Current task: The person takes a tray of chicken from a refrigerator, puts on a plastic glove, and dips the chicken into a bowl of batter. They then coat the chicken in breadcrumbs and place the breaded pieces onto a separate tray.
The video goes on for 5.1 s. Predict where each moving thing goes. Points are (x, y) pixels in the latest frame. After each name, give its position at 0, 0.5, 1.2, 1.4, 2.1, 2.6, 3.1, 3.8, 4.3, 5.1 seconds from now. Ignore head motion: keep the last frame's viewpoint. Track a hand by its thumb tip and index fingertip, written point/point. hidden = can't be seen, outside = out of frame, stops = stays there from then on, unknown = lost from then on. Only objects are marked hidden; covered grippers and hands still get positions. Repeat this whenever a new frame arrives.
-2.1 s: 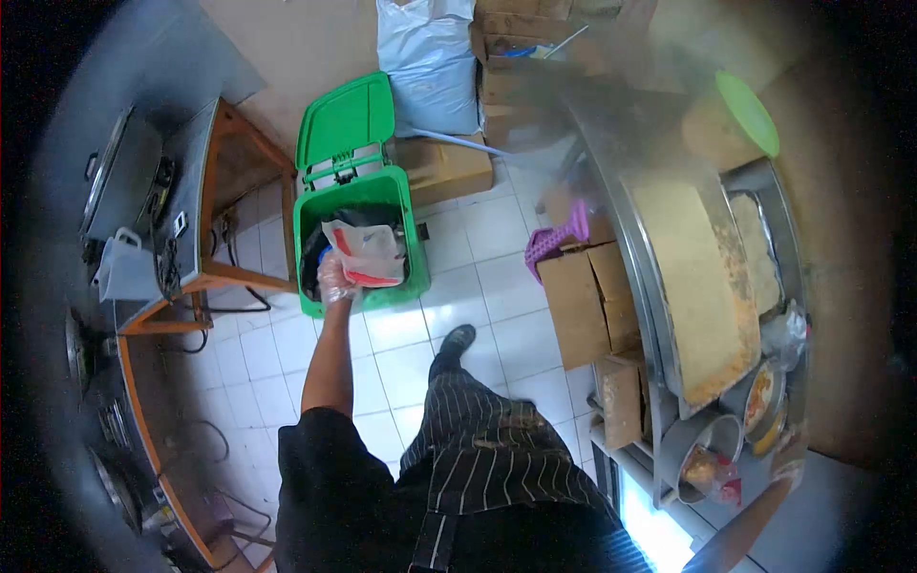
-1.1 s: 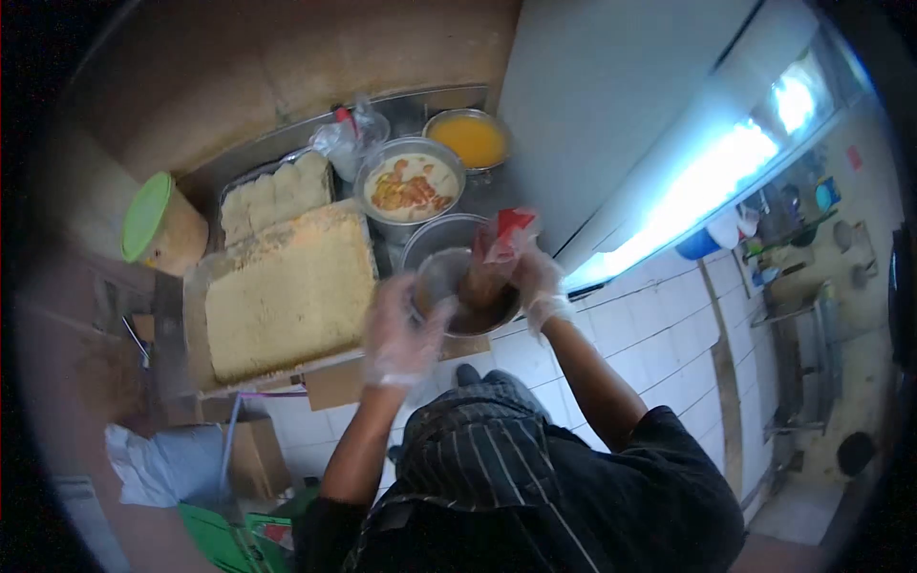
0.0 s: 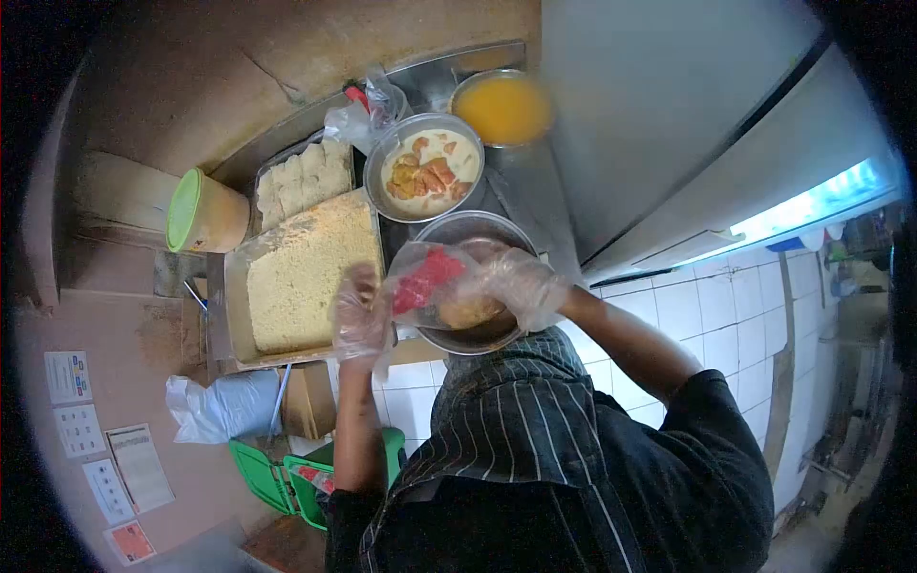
clear and red plastic chicken bag: (437, 284) (432, 271) (445, 282) (449, 284) (435, 288) (447, 277) (444, 274) (445, 279) (461, 273) (473, 273)
raw chicken piece: hidden hidden hidden hidden hidden hidden (464, 312) (400, 169) hidden hidden
left hand: (386, 296)/(375, 283) (488, 308)/(490, 283) (467, 337)/(464, 316) (459, 346)/(457, 329) (453, 352)/(457, 332) (458, 342)/(450, 320) (458, 333)/(439, 301) (457, 288)/(412, 258) (459, 278)/(457, 272) (464, 274)/(455, 263)
right hand: (478, 303)/(463, 282) (466, 267)/(467, 267) (483, 283)/(474, 258) (483, 268)/(481, 248) (458, 325)/(451, 315) (459, 341)/(451, 331) (471, 321)/(471, 299) (382, 164)/(400, 152) (461, 283)/(472, 275) (472, 310)/(452, 291)

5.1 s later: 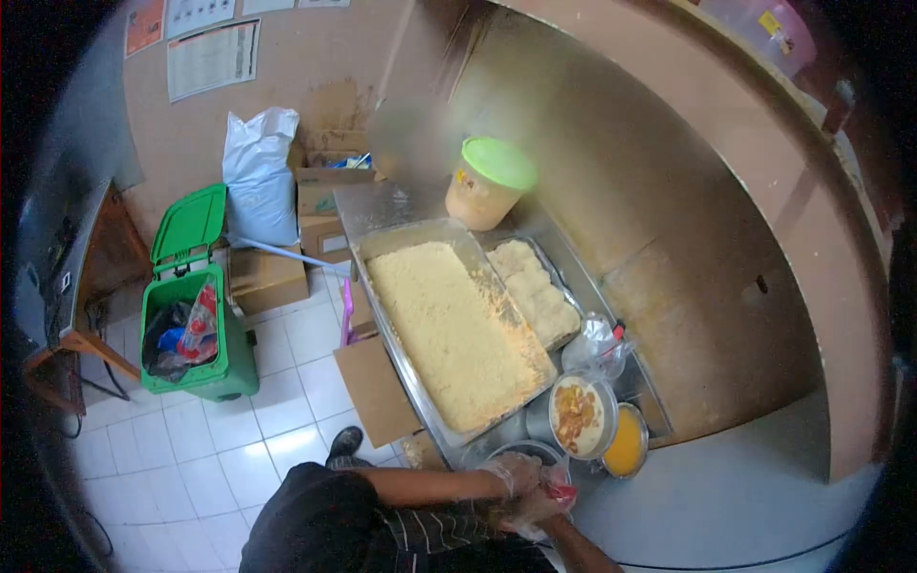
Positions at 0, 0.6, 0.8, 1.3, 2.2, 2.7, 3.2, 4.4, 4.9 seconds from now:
clear and red plastic chicken bag: (555, 496) (539, 492) (538, 494) (550, 491) (563, 487) (560, 484) (543, 489) (574, 511) (554, 493)
handful of raw chicken: hidden (592, 480) (593, 428) (585, 424) stops
left hand: (537, 484)/(534, 470) (539, 476)/(534, 468) (540, 477)/(541, 467) (550, 492)/(547, 480) (545, 550)/(552, 541) (556, 491)/(544, 480) (552, 484)/(550, 477) (517, 507)/(549, 480) (518, 488)/(531, 471)
right hand: (505, 496)/(512, 475) (614, 453)/(609, 450) (620, 414)/(616, 416) (541, 509)/(546, 498) (534, 494)/(549, 480) (530, 493)/(533, 485) (502, 484)/(501, 476) (550, 498)/(542, 485) (548, 538)/(544, 527)

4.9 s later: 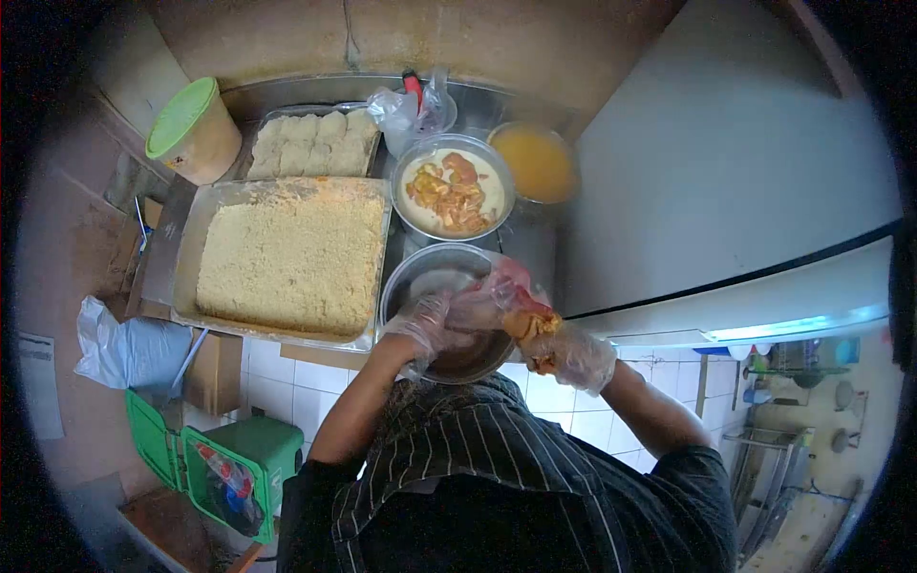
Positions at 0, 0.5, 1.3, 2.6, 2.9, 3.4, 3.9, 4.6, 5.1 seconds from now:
clear and red plastic chicken bag: (494, 298) (463, 291) (461, 291) (482, 301) (493, 297) (487, 296) (477, 307) (406, 323) (431, 333)
handful of raw chicken: (534, 337) (488, 196) (461, 195) (461, 195) (461, 195) (461, 195) (461, 195) (461, 195) hidden
handful of raw chicken: hidden hidden hidden hidden hidden (452, 292) (486, 335) (543, 248) (460, 186)
left hand: (459, 324)/(455, 295) (456, 290)/(453, 281) (437, 309)/(449, 296) (483, 315)/(494, 303) (488, 314)/(498, 288) (406, 263)/(427, 273) (381, 249)/(394, 255) (308, 282)/(331, 287) (411, 334)/(408, 293)
right hand: (528, 356)/(516, 344) (483, 188)/(482, 174) (424, 300)/(411, 294) (432, 330)/(424, 308) (437, 333)/(425, 308) (438, 327)/(417, 283) (480, 298)/(439, 313) (526, 214)/(496, 219) (454, 155)/(461, 154)

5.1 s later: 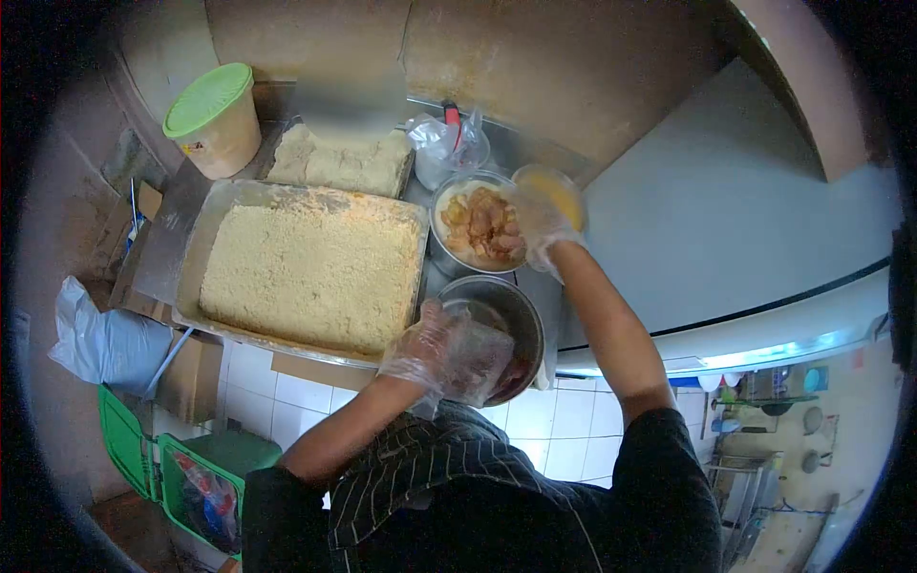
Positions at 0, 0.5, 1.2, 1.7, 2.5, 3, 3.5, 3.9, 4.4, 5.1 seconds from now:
clear and red plastic chicken bag: (473, 357) (489, 355) (367, 404) (172, 506) (176, 503) hidden hidden hidden hidden hidden
left hand: (453, 356)/(452, 318) (467, 374)/(466, 370) (302, 481)/(284, 472) (191, 559)/(190, 560) (187, 547)/(184, 549) (186, 461)/(182, 450) (203, 266)/(191, 248) (200, 259)/(185, 255) (206, 264)/(193, 258) (204, 266)/(191, 261)
right hand: (511, 197)/(511, 195) (542, 352)/(515, 360) (375, 440)/(369, 399) (167, 495)/(167, 490) (178, 523)/(181, 517) (179, 367)/(175, 333) (494, 211)/(501, 205) (497, 232)/(502, 229) (527, 202)/(536, 210) (500, 237)/(501, 238)

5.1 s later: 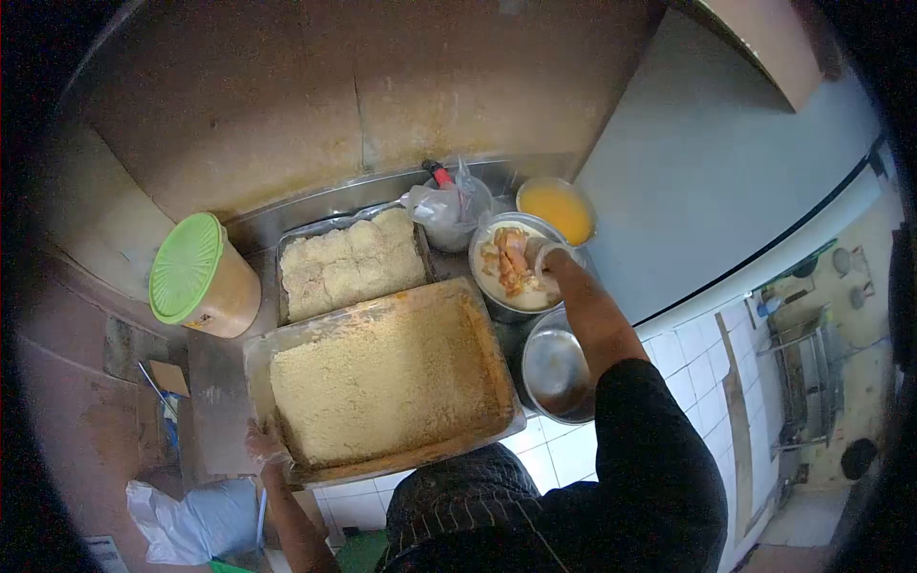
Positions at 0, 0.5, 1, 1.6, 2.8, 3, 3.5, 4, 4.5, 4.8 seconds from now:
battered chicken fillet: hidden hidden hidden (549, 251) (410, 366) (410, 366) (412, 362) (414, 357) (416, 353) (409, 360)
left hand: (271, 421)/(253, 421) (270, 420)/(253, 418) (271, 422)/(253, 422) (269, 422)/(252, 418) (327, 393)/(315, 381) (371, 371)/(360, 352) (423, 356)/(402, 332) (435, 353)/(431, 333) (422, 371)/(428, 334) (399, 413)/(380, 395)
right hand: (527, 263)/(528, 262) (551, 223)/(558, 220) (534, 264)/(538, 259) (561, 232)/(555, 227) (486, 332)/(459, 344) (498, 335)/(458, 350) (568, 334)/(534, 336) (535, 367)/(540, 353) stops

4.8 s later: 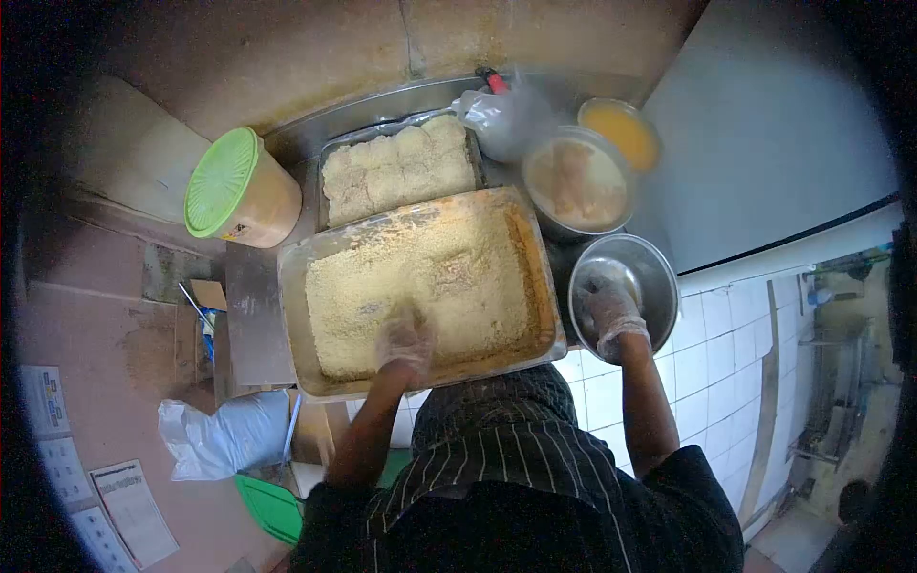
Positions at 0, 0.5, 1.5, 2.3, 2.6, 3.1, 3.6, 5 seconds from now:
large metal tray of breadcrumbs: (420, 294) (420, 294) (420, 294) (420, 294) (420, 294) (420, 294) (420, 294) (406, 307)
battered chicken fillet: (450, 271) (452, 268) (457, 261) (397, 244) (333, 186) (340, 191) (342, 183) hidden
left hand: (433, 327)/(416, 307) (426, 281)/(415, 271) (483, 261)/(466, 244) (403, 265)/(405, 227) (336, 206)/(339, 171) (334, 204)/(342, 186) (358, 185)/(359, 163) (288, 343)/(278, 333)
right hand: (583, 294)/(585, 284) (581, 290)/(583, 281) (587, 291)/(586, 281) (582, 291)/(586, 281) (580, 289)/(583, 278) (583, 284)/(586, 273) (562, 276)/(566, 263) (578, 173)/(584, 160)

